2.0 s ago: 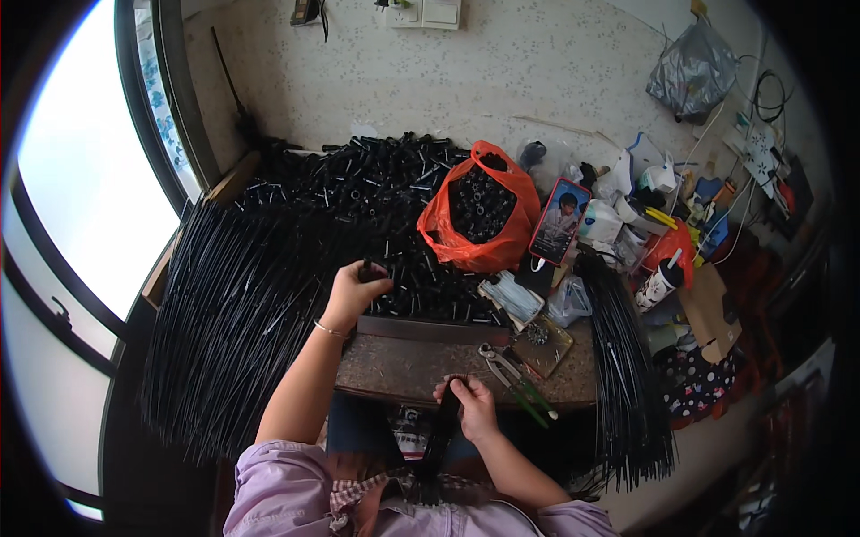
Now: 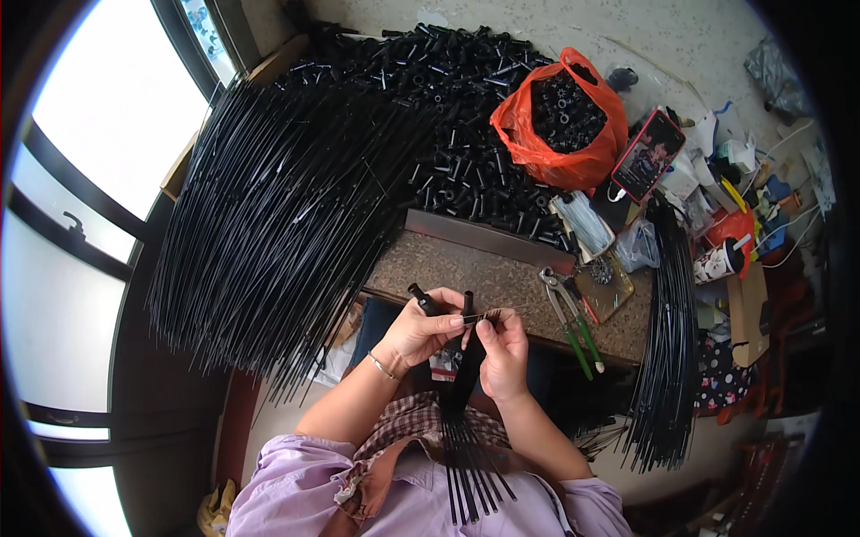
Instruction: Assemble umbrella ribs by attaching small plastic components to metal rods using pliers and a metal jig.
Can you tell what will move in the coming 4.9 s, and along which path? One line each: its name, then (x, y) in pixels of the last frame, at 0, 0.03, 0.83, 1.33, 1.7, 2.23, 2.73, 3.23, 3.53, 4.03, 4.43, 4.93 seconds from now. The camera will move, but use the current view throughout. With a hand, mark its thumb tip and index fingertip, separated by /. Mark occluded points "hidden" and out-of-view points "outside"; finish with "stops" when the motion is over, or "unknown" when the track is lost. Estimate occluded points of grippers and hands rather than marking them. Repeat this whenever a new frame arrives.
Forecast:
slim black plastic runner tube: (468, 309) (471, 307) (471, 302) (467, 298) (466, 301) (473, 303) (473, 301) (461, 325) (474, 313) (480, 316) hidden hidden
flared black plastic sleeve: (423, 299) (425, 300) (421, 296) (420, 289) (418, 297) (423, 307) (442, 324) (428, 313) (430, 272) (479, 280) (480, 292) (470, 301)
left hand: (456, 316)/(463, 305) (457, 317)/(463, 306) (458, 311)/(462, 296) (454, 306)/(457, 295) (456, 313)/(461, 295) (465, 318)/(468, 296) (465, 321)/(464, 302) (452, 335)/(453, 322) (461, 299)/(479, 279) (481, 298)/(491, 271) (486, 313)/(465, 288) (483, 308)/(463, 293)
right hand: (484, 322)/(488, 317) (483, 322)/(487, 317) (481, 315)/(485, 310) (481, 314)/(483, 310) (479, 316)/(481, 311) (483, 315)/(486, 309) (480, 319)/(480, 316) (471, 343)/(448, 338) (475, 338)/(466, 336) (481, 333)/(478, 334) (476, 332)/(472, 333) (473, 340)/(465, 333)

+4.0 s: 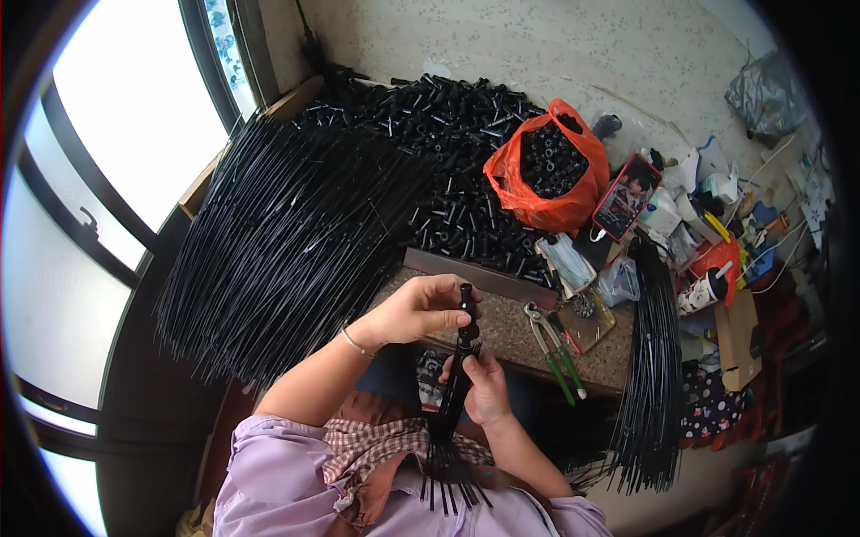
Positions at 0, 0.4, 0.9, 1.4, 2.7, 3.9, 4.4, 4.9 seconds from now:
bundle of black umbrella ribs: (446, 416) (441, 422) (445, 419) (440, 424) (460, 413) (448, 370) (454, 350) (454, 350)
flared black plastic sleeve: (466, 309) (467, 319) (458, 327) (490, 345) (520, 351) (481, 333) (469, 323) (464, 329)
left hand: (468, 324)/(477, 301) (472, 337)/(454, 316) (470, 334)/(452, 321) (468, 376)/(476, 353) (493, 380)/(480, 366) (472, 366)/(469, 339) (473, 378)/(476, 340) (469, 367)/(478, 343)
right hand: (468, 358)/(466, 360) (463, 357)/(460, 359) (461, 364)/(454, 359) (484, 372)/(469, 350) (516, 357)/(484, 358) (462, 368)/(469, 358) (458, 361)/(472, 349) (460, 360)/(485, 325)

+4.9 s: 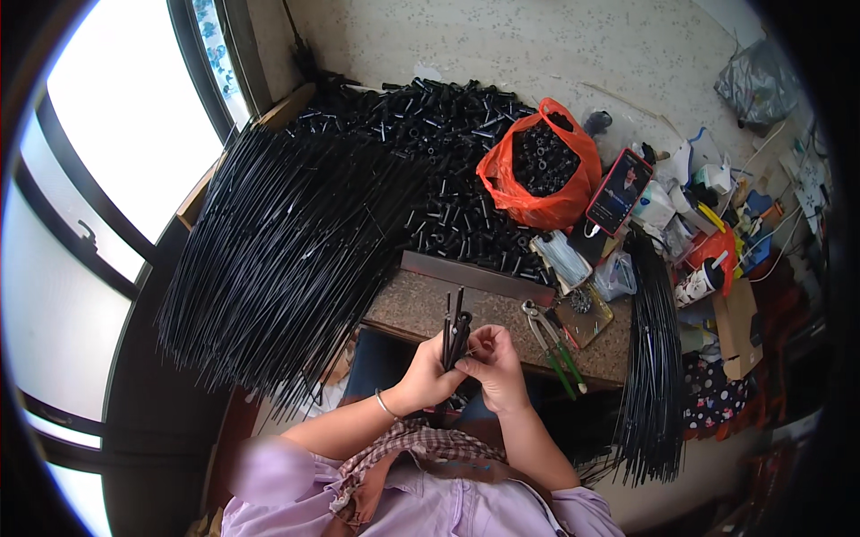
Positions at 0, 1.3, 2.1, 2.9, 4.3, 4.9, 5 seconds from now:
bundle of black umbrella ribs: (453, 352) (427, 306) (411, 298) (411, 304) (373, 322) (370, 330) (380, 321)
green-handled pliers: (552, 345) (532, 371) (481, 396) (512, 356) (517, 349) (474, 386) (478, 389)
flared black plastic sleeve: (462, 332) (441, 287) (427, 293) (433, 289) (375, 289) (375, 310) (385, 295)
left hand: (468, 368)/(476, 345) (476, 377)/(442, 236) (464, 376)/(459, 287) (458, 381)/(447, 278) (415, 341)/(406, 317) (407, 353)/(410, 315) (402, 344)/(420, 317)
right hand: (459, 361)/(482, 326) (544, 412)/(559, 406) (517, 434)/(502, 425) (487, 415)/(497, 382) (516, 423)/(520, 383) (505, 429)/(511, 421) (504, 428)/(512, 421)

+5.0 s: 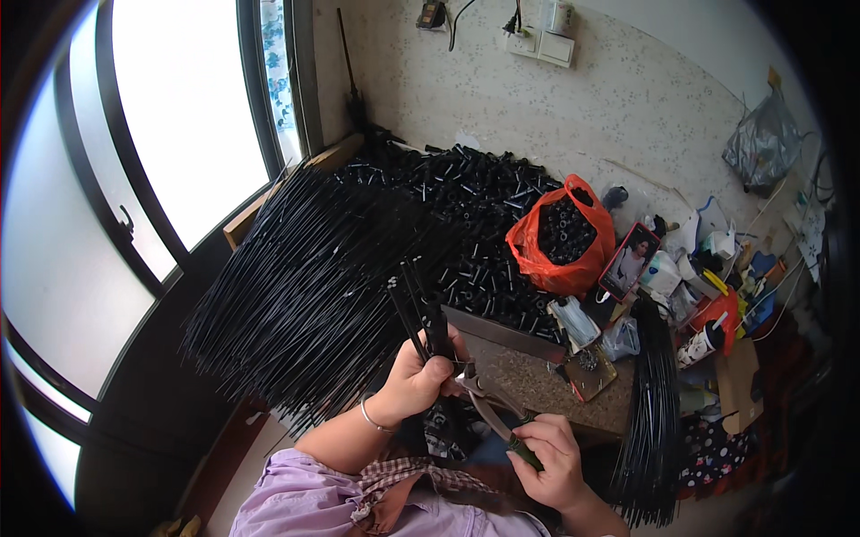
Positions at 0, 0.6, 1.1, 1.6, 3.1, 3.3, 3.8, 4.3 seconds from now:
bundle of black umbrella ribs: (429, 346) (432, 343) (445, 343) (435, 336) (461, 344) (469, 343) (459, 344) (473, 352)
green-handled pliers: (499, 413) (527, 377) (494, 423) (478, 423) (503, 424) (501, 420) (596, 347) (568, 363)
flared black plastic sleeve: (435, 326) (438, 317) (461, 332) (451, 323) (476, 340) (479, 336) (465, 340) (481, 348)
left hand: (448, 364)/(458, 349) (452, 340)/(454, 349) (465, 358)/(472, 351) (471, 354)/(468, 337) (505, 392)/(486, 347) (513, 381)/(492, 353) (512, 376)/(499, 336) (517, 382)/(508, 346)
right hand: (516, 453)/(524, 445) (559, 415)/(560, 408) (528, 451)/(490, 455) (492, 481)/(479, 476) (500, 453)/(480, 424) (496, 457)/(476, 435) (575, 379)/(578, 375) (586, 373)/(588, 362)

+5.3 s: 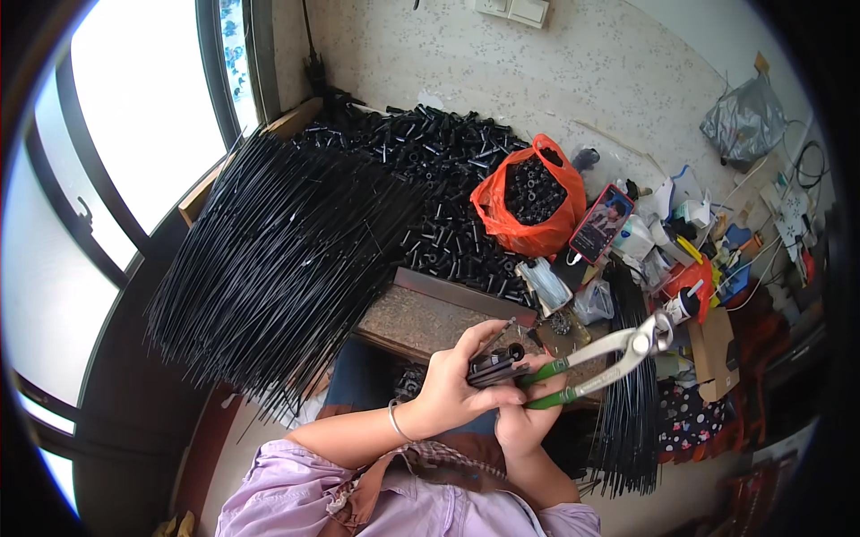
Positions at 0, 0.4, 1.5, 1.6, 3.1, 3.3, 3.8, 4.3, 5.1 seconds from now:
bundle of black umbrella ribs: (486, 372) (408, 325) (412, 317) (405, 320) (372, 343) (483, 368) (470, 395) (496, 359) (520, 350)
green-handled pliers: (591, 365) (529, 350) (484, 379) (478, 380) (522, 352) (524, 341) stops
flared black plastic sleeve: (501, 357) (412, 301) (427, 307) (419, 311) (202, 231) (326, 318) hidden hidden hidden
left hand: (523, 400)/(499, 324) (448, 374)/(450, 281) (480, 352)/(447, 324) (473, 351)/(437, 327) (218, 248)/(244, 270) (343, 315)/(360, 331) (446, 398)/(432, 398) (511, 364)/(495, 358) (523, 210)/(524, 200)
right hand: (497, 379)/(526, 367) (512, 400)/(503, 397) (484, 412)/(484, 375) (483, 408)/(485, 370) (523, 376)/(543, 357) (643, 403)/(636, 346) (536, 370)/(529, 360) (526, 358)/(529, 345) (555, 332)/(552, 324)

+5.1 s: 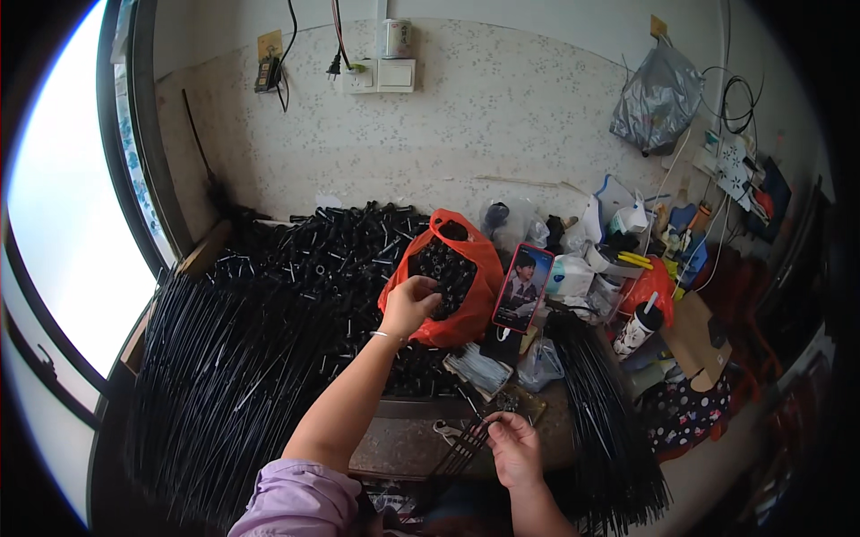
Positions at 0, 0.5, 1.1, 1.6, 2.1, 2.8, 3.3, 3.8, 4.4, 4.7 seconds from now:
bundle of black umbrella ribs: (460, 454) (389, 498) (389, 531) (414, 496) (402, 508) (377, 521) (389, 527) (386, 521) (334, 500) (341, 513)
green-handled pliers: (460, 439) (460, 439) (460, 439) (460, 439) (460, 439) (460, 439) (460, 439) (458, 455) (431, 480) (407, 521)
small black plastic notched ring: hidden (413, 461) (404, 510) (433, 468) (419, 481) (379, 499) (386, 510) (391, 509) (337, 478) (341, 490)
left hand: (437, 302)/(437, 291) (399, 461)/(405, 449) (395, 512)/(400, 499) (421, 480)/(415, 473) (420, 499)/(408, 476) (364, 505)/(399, 499) (398, 519)/(393, 498) (404, 525)/(424, 496) (313, 455)/(364, 430) (329, 470)/(369, 441)
right hand: (493, 426)/(489, 419) (429, 472)/(428, 462) (417, 504)/(408, 484) (443, 478)/(440, 454) (425, 492)/(426, 477) (393, 510)/(411, 467) (417, 509)/(414, 523) (476, 493)/(472, 473) (480, 510)/(482, 498) outside

